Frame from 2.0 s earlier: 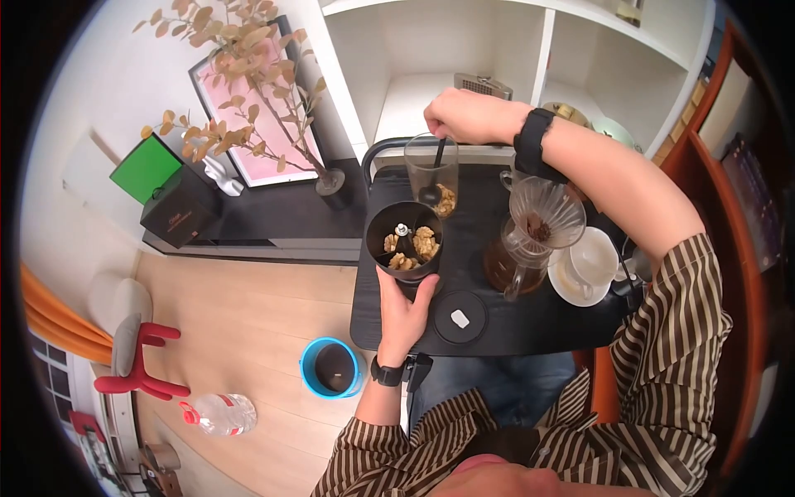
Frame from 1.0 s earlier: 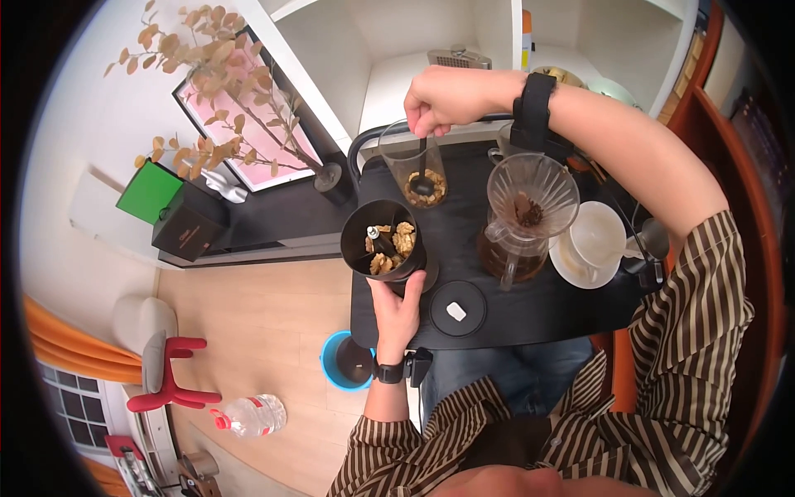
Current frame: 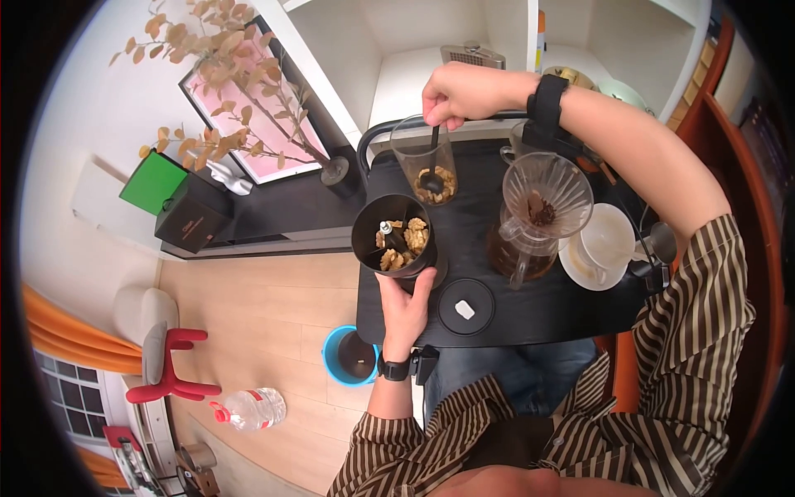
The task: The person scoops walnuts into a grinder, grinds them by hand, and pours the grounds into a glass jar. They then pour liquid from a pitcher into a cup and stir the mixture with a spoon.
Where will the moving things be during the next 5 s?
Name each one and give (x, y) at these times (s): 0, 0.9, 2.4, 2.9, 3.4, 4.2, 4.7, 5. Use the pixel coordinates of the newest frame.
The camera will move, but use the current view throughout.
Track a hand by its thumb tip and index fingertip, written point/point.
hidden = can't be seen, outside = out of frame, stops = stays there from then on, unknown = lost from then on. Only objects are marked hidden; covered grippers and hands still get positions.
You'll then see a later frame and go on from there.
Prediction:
black long-handled spoon: (434, 152) (451, 106) (432, 152) (446, 166) stops
black hand grinder body: (394, 237) (390, 239) (386, 253) (407, 268) (407, 268) (407, 268) (407, 268) (407, 279)
round black grinder lid: (466, 306) (466, 306) (466, 306) (466, 306) (477, 317) (385, 232) (389, 222) (392, 225)
small white-topped grinder knob: (465, 309) (465, 309) (465, 309) hidden hidden (548, 353) (516, 320) (484, 289)
small glass grinder jar: (434, 266) (420, 275) stops
left hand: (429, 270)/(393, 244) (431, 268)/(391, 238) (431, 267)/(393, 240) (419, 283)/(372, 258) (486, 331)/(451, 289) (408, 263)/(348, 201) (415, 257)/(365, 195) (420, 261)/(372, 198)
right hand: (430, 120)/(435, 121) (480, 58)/(481, 63) (442, 104)/(446, 98) (457, 336)/(460, 314) (514, 341)/(505, 329) (541, 363)/(532, 351) (518, 366)/(507, 354) (488, 311)/(467, 293)

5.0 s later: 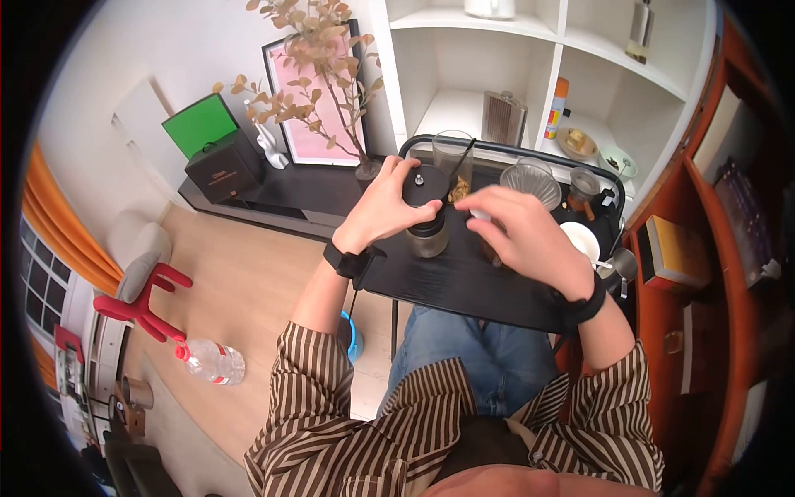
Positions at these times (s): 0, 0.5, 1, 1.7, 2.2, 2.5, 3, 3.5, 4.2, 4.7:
black hand grinder body: (426, 214) (422, 222) (418, 223) (431, 240) (430, 240) (430, 240) (428, 244) (426, 244) (426, 251) (428, 250)
round black grinder lid: (424, 185) (418, 207) (415, 209) (430, 222) (428, 225) (428, 224) (427, 230) (423, 230) (424, 241) (428, 238)
small white-topped grinder knob: (478, 214) (421, 190) (419, 190) (426, 210) (429, 210) (431, 209) (428, 209) (430, 211) hidden hidden
small glass grinder jar: (429, 242) (430, 259) (429, 258) (438, 274) (439, 276) (438, 277) (438, 281) stops
left hand: (437, 206)/(416, 163) (438, 227)/(419, 178) (434, 227)/(419, 182) (449, 263)/(446, 220) (453, 262)/(448, 232) (448, 267)/(446, 230) (444, 270)/(445, 236) (445, 271)/(445, 236) (445, 277)/(446, 245) (442, 277)/(446, 239)
right hand: (478, 226)/(468, 210) (424, 193)/(415, 182) (424, 198)/(420, 187) (433, 224)/(446, 202) (416, 200)/(445, 203) (446, 211)/(433, 202) (433, 222)/(449, 206) (451, 232)/(437, 220) (417, 216)/(447, 210) (444, 224)/(437, 221)

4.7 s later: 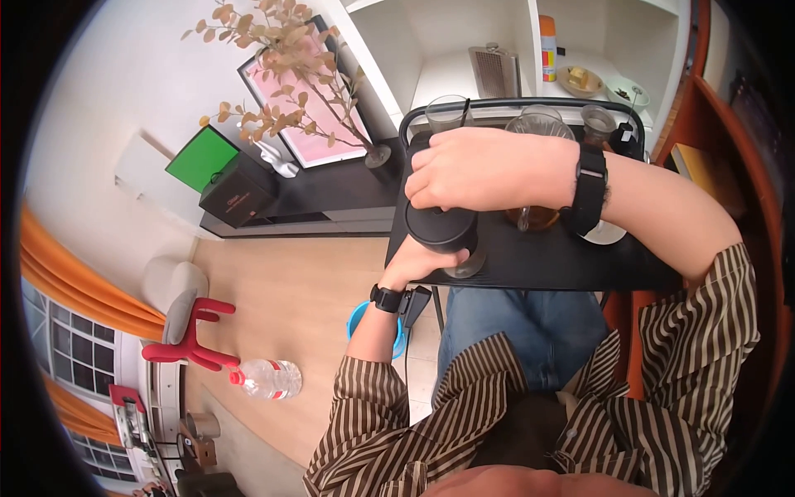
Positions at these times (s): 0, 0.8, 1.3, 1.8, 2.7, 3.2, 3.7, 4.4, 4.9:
small white-topped grinder knob: hidden hidden (432, 215) hidden hidden (435, 204) (418, 204) (432, 201) hidden
left hand: (465, 256)/(462, 213) (467, 257)/(461, 218) (462, 262)/(460, 227) (464, 258)/(462, 215) (467, 254)/(466, 232) (466, 256)/(463, 216) (466, 256)/(460, 223) (468, 253)/(460, 216) (469, 254)/(464, 223)
right hand: (449, 201)/(441, 199) (439, 220)/(445, 200) (451, 197)/(447, 192) (407, 192)/(452, 185) (443, 214)/(431, 191) (454, 196)/(444, 190) (446, 204)/(451, 195) (446, 196)/(428, 196) (425, 214)/(442, 196)

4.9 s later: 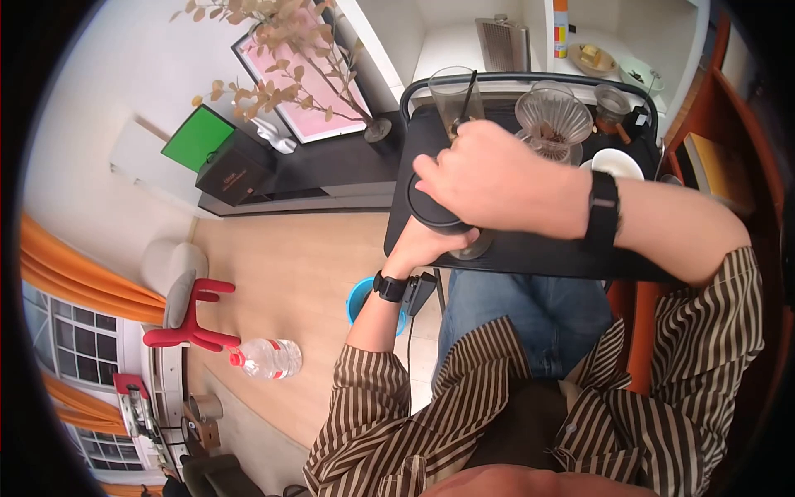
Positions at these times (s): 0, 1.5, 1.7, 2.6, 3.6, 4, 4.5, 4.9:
black hand grinder body: (440, 216) (449, 212) (450, 211) (452, 212) (450, 205) (444, 219) (480, 276) (469, 254)
round black grinder lid: (436, 203) (446, 193) (447, 193) (450, 196) (446, 185) (440, 198) (479, 237) (468, 230)
small white-topped grinder knob: hidden (429, 175) (434, 178) hidden (435, 167) (420, 177) (465, 202) (467, 211)
small glass grinder jar: (471, 246) (467, 247) (469, 246) (471, 246) (460, 242) (458, 261) (486, 339) (490, 349)
left hand: (475, 238)/(470, 203) (475, 234)/(469, 196) (474, 233)/(467, 198) (480, 235)/(471, 195) (488, 250)/(450, 196) (490, 274)/(465, 224) (474, 372)/(509, 292) (506, 286)/(468, 237)
right hand: (430, 195)/(449, 176) (451, 185)/(439, 168) (451, 180)/(441, 163) (466, 167)/(458, 164) (438, 254)/(472, 136) (432, 257)/(457, 155) (521, 328)/(456, 204) (441, 316)/(504, 183)

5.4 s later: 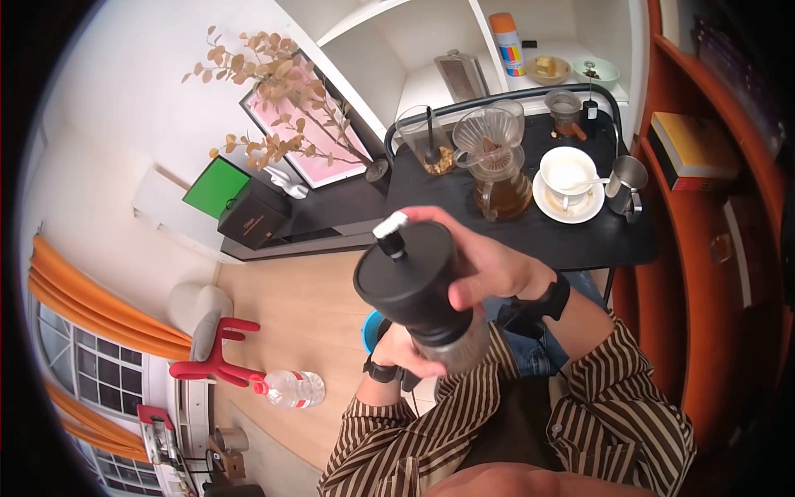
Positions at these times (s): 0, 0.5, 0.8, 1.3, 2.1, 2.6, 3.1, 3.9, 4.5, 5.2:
black hand grinder body: (415, 285) (413, 242) (413, 274) (387, 264) (401, 210) (410, 213) (419, 198) stops
round black grinder lid: (404, 261) (407, 223) (408, 245) (381, 246) (397, 198) (404, 203) (413, 189) stops
small white-topped grinder knob: (390, 226) (389, 200) (394, 218) (368, 233) (391, 184) (395, 196) (403, 182) stops
small glass grinder jar: (453, 345) (434, 297) (436, 340) (414, 324) (389, 304) (368, 278) (376, 204) (471, 114) (468, 98) (368, 170)
left hand: (441, 375)/(459, 303) (458, 307)/(422, 256) (413, 368)/(451, 296) (437, 306)/(388, 266) (410, 322)/(370, 279) (399, 296)/(342, 255) (409, 224)/(351, 176) (446, 124)/(495, 98) (452, 109)/(498, 94) (405, 187)/(344, 142)
right hand: (447, 306)/(397, 217) (402, 280)/(425, 185) (427, 298)/(394, 221) (380, 311)/(391, 211) (389, 232)/(411, 175) (411, 231)/(429, 183) (446, 196)/(463, 161) (495, 171)/(493, 175) stops

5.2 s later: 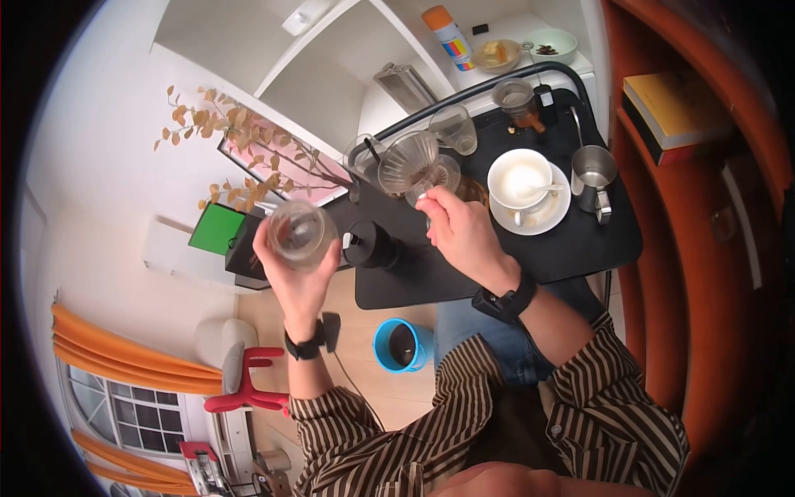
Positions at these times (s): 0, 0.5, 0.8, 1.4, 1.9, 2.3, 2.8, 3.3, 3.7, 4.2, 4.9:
small glass grinder jar: (301, 234) (357, 287) (365, 268) (370, 263) stops
steel gooseneck pitcher: (593, 176) (593, 176) (593, 176) (593, 176) (593, 176) (596, 176) (598, 144) (498, 128) (459, 147) (473, 127) (455, 138)
left hand: (337, 241)/(271, 215) (377, 289)/(338, 278) (386, 269)/(346, 262) (352, 272)/(325, 270) (407, 206)/(406, 207) (406, 197)/(407, 197) stops
right hand: (423, 204)/(424, 205) (423, 202)/(421, 206) (415, 209)/(415, 205) (522, 221)/(525, 213) (590, 219)/(607, 210) (613, 204)/(608, 212) (635, 167)/(626, 179) (520, 119)/(537, 136) (457, 145)/(485, 141) (468, 124)/(496, 121) (446, 135)/(474, 129)

